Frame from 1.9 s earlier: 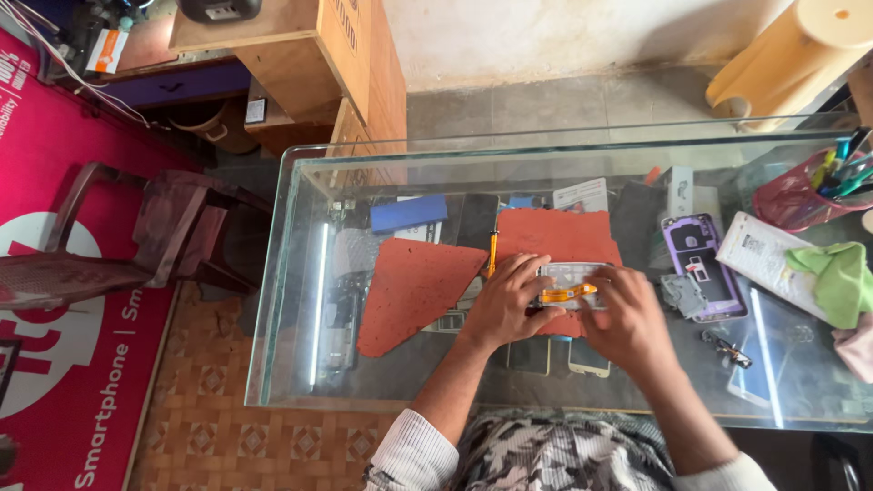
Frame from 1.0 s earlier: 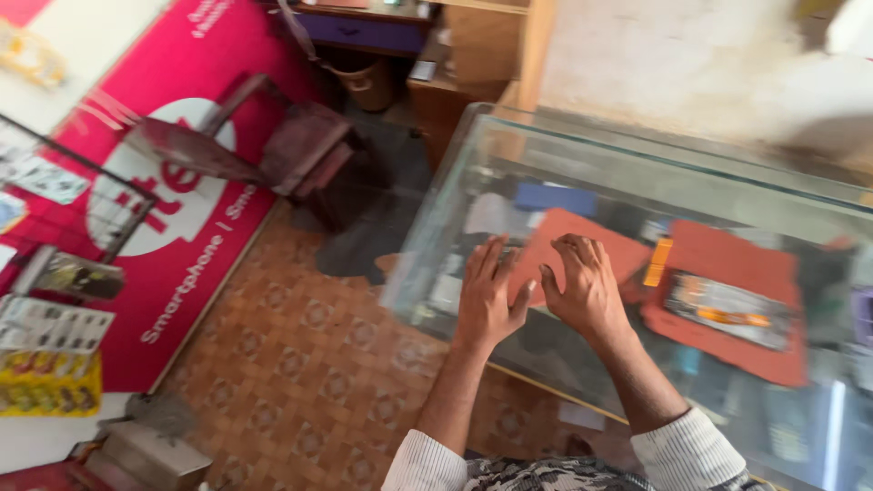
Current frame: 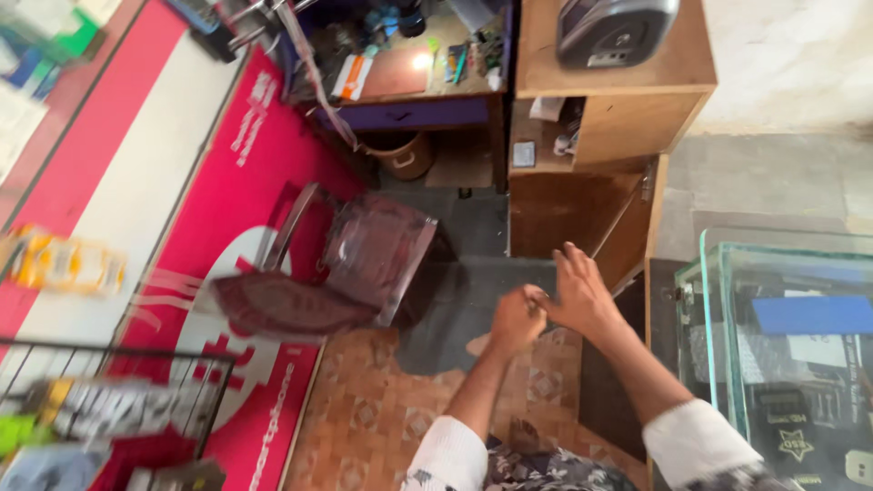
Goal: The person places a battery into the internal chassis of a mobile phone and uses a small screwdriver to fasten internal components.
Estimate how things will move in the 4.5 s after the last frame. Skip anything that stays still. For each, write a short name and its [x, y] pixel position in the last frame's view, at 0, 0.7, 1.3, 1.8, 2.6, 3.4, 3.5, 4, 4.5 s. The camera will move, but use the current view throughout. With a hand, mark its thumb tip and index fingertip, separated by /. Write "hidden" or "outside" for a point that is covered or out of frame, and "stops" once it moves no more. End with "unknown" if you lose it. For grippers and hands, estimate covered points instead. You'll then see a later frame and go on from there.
open phone chassis with orange flex cable: [719, 303] [719, 303] [719, 303] [719, 303] [719, 303] [572, 295] stops
flat silver-white phone battery: [524, 154] [508, 242] [497, 302] [579, 280] [665, 187] [743, 79] [737, 82] outside [688, 52]
left hand: [542, 305]/[543, 297] [481, 271]/[435, 271] [479, 328]/[478, 333] [537, 356]/[538, 343] [485, 389]/[483, 370] [546, 310]/[541, 293] [549, 311]/[544, 296] [556, 314]/[551, 299] [562, 313]/[552, 298]
right hand: [537, 297]/[561, 251] [513, 310]/[525, 271] [517, 356]/[524, 321] [545, 349]/[560, 357] [613, 320]/[609, 269] [621, 330]/[599, 291] [625, 333]/[600, 293] [601, 332]/[581, 297] [608, 336]/[585, 304]

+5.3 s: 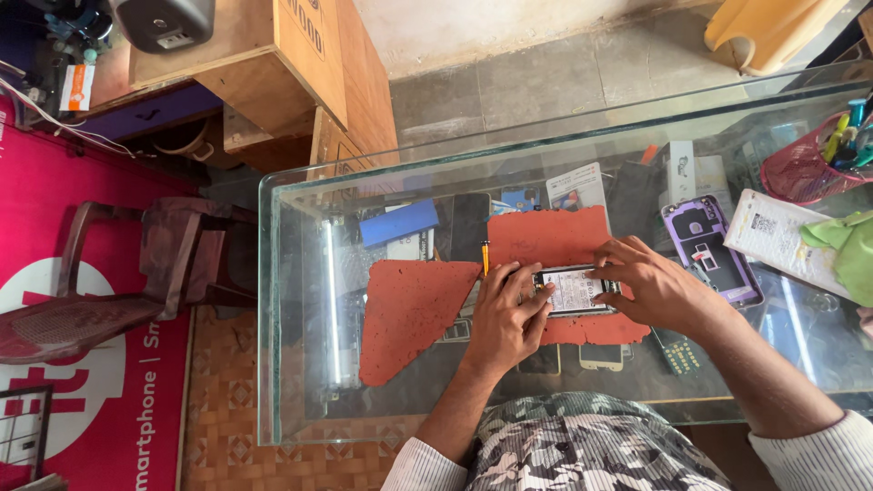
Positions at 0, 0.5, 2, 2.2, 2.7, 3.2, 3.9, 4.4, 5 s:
flat silver-white phone battery: [572, 291] [574, 291] [574, 288] [574, 288] [571, 291] [565, 289] [565, 284] [609, 284] [594, 351]
left hand: [549, 307]/[552, 293] [566, 317]/[545, 270] [572, 314]/[567, 284] [572, 313]/[563, 283] [527, 291]/[523, 276] [548, 322]/[524, 281] [547, 324]/[521, 280] [531, 269]/[532, 259] [553, 267]/[549, 269]
right hand: [601, 303]/[586, 276] [613, 294]/[615, 263] [613, 274]/[612, 258] [613, 273]/[614, 261] [610, 271]/[615, 261] [570, 316]/[550, 259] [582, 300]/[566, 278] [643, 280]/[638, 267] [615, 283]/[620, 275]

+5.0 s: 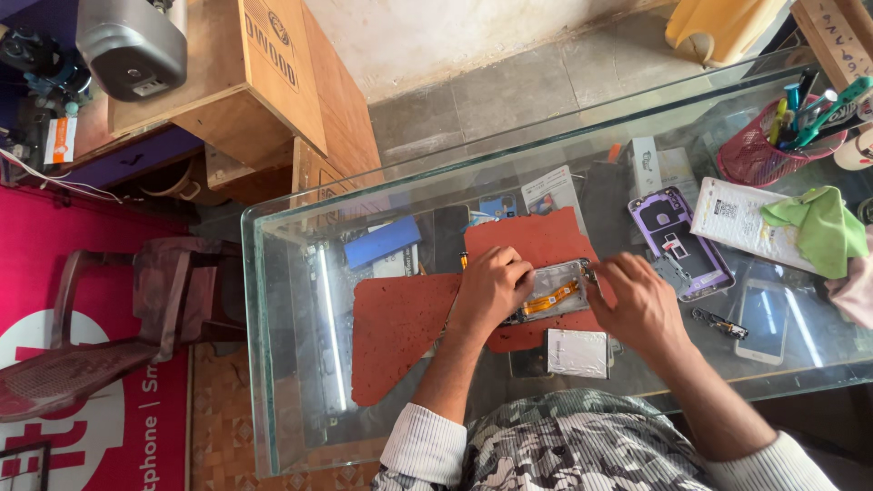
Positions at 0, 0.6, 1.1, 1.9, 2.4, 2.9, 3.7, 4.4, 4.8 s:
open phone chassis with orange flex cable: [551, 292] [554, 291] [564, 288] [566, 284] [567, 281] [570, 281] [572, 279] [563, 285] [563, 285]
left hand: [530, 273]/[526, 275] [549, 270]/[541, 269] [569, 262]/[561, 260] [564, 260]/[559, 260] [567, 273]/[565, 262] [570, 277]/[571, 266] [571, 270]/[561, 265] [527, 282]/[531, 269] [517, 295]/[522, 283]
right hand: [590, 284]/[594, 275] [586, 275]/[592, 263] [599, 280]/[592, 268] [586, 286]/[601, 266] [590, 274]/[593, 264] [596, 275]/[596, 267] [596, 280]/[592, 259] [593, 279]/[594, 255] [592, 273]/[594, 263]

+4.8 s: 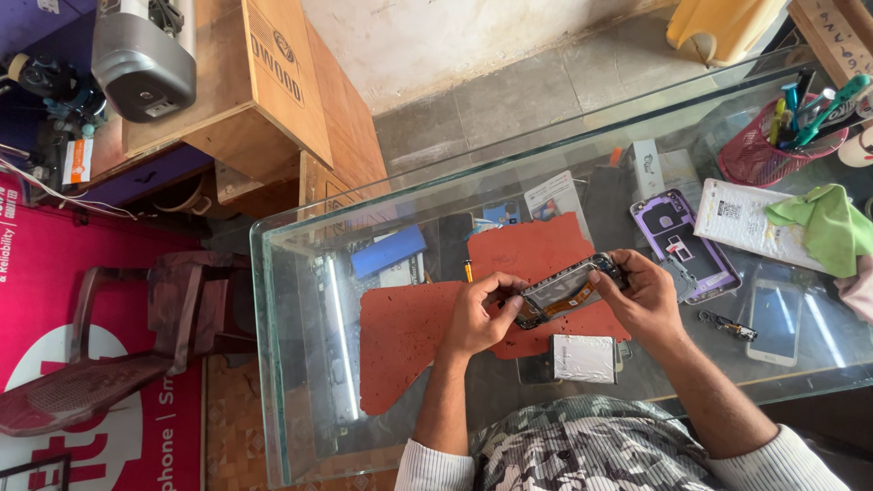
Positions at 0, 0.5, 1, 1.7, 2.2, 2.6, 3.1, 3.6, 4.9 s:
left hand: [519, 300]/[524, 288] [521, 300]/[523, 286] [517, 294]/[522, 282] [520, 292]/[516, 284] [522, 294]/[519, 285] [518, 292]/[519, 282] [519, 290]/[519, 283] [519, 292]/[518, 283] [543, 276]/[532, 279]
right hand: [594, 276]/[595, 266] [594, 275]/[595, 265] [592, 274]/[593, 264] [590, 273]/[592, 263] [588, 271]/[590, 261] [589, 271]/[590, 261] [588, 271]/[590, 260] [586, 270]/[588, 259] [573, 277]/[580, 269]

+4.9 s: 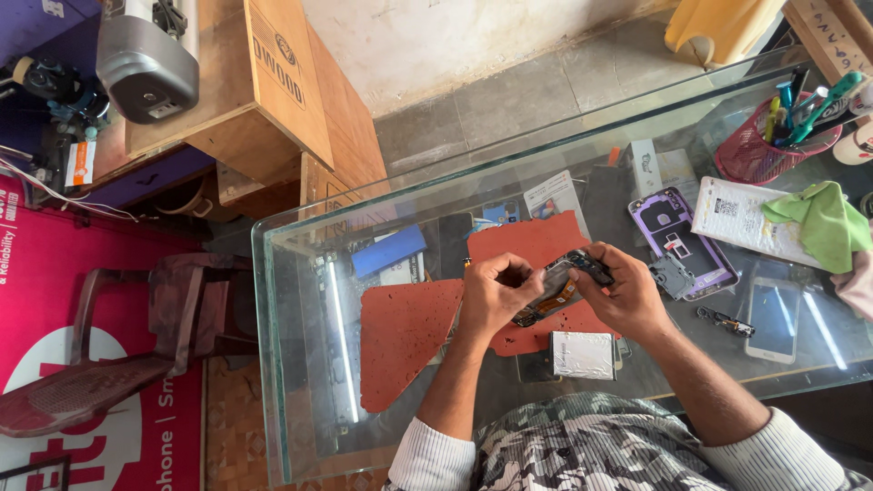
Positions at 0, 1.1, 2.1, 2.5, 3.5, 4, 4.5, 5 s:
open phone chassis with orange flex cable: [557, 286] [559, 286] [553, 296] [553, 295] [538, 307] [542, 304] [549, 300] [566, 294]
left hand: [542, 273]/[532, 276] [567, 276]/[553, 267] [555, 262]/[543, 237] [542, 342]/[510, 281] [531, 336]/[513, 285] [520, 292]/[516, 284] [538, 285]/[532, 281] [557, 288]/[549, 272]
right hand: [573, 274]/[579, 267] [578, 276]/[576, 263] [579, 278]/[577, 258] [591, 283]/[603, 269] [547, 299]/[532, 283] [552, 289]/[548, 276] [564, 288]/[550, 273] [597, 280]/[587, 261]

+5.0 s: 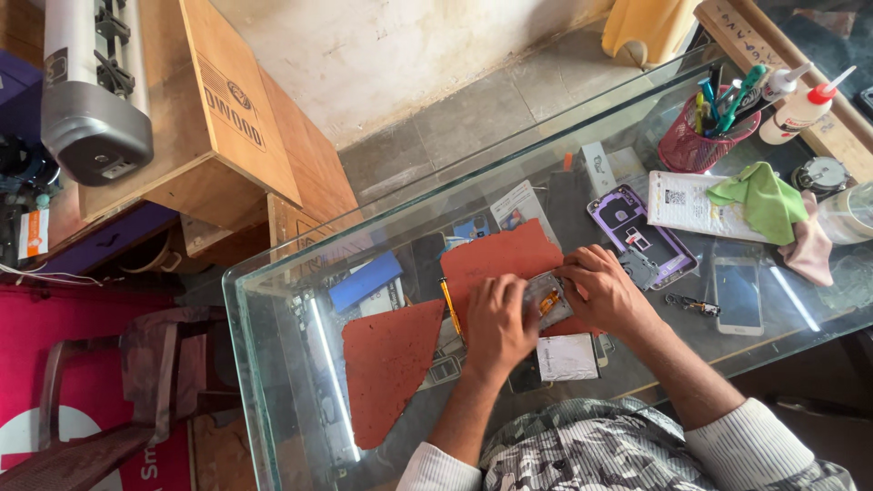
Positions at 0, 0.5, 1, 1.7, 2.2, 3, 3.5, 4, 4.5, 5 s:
open phone chassis with orange flex cable: [540, 304] [533, 307] [531, 310] [526, 312] [519, 315] [517, 320] [521, 321] [530, 315] [525, 310] [533, 310]
black smartphone with lit screen: hidden hidden hidden hidden hidden hidden hidden [764, 294] [772, 282] [782, 282]
left hand: [530, 299]/[521, 285] [576, 325]/[548, 290] [573, 325]/[555, 285] [529, 340]/[502, 310] [509, 345]/[483, 312] [508, 344]/[483, 311] [507, 347]/[484, 311] [525, 343]/[491, 305] [562, 336]/[531, 287] [517, 314]/[495, 280]
right hand: [568, 287]/[556, 270] [568, 280]/[558, 271] [557, 279]/[548, 275] [539, 287]/[527, 282] [516, 296]/[504, 293] [513, 297]/[487, 295] [515, 298]/[489, 296] [582, 269]/[566, 256] [789, 300]/[814, 264] [788, 320]/[804, 250]

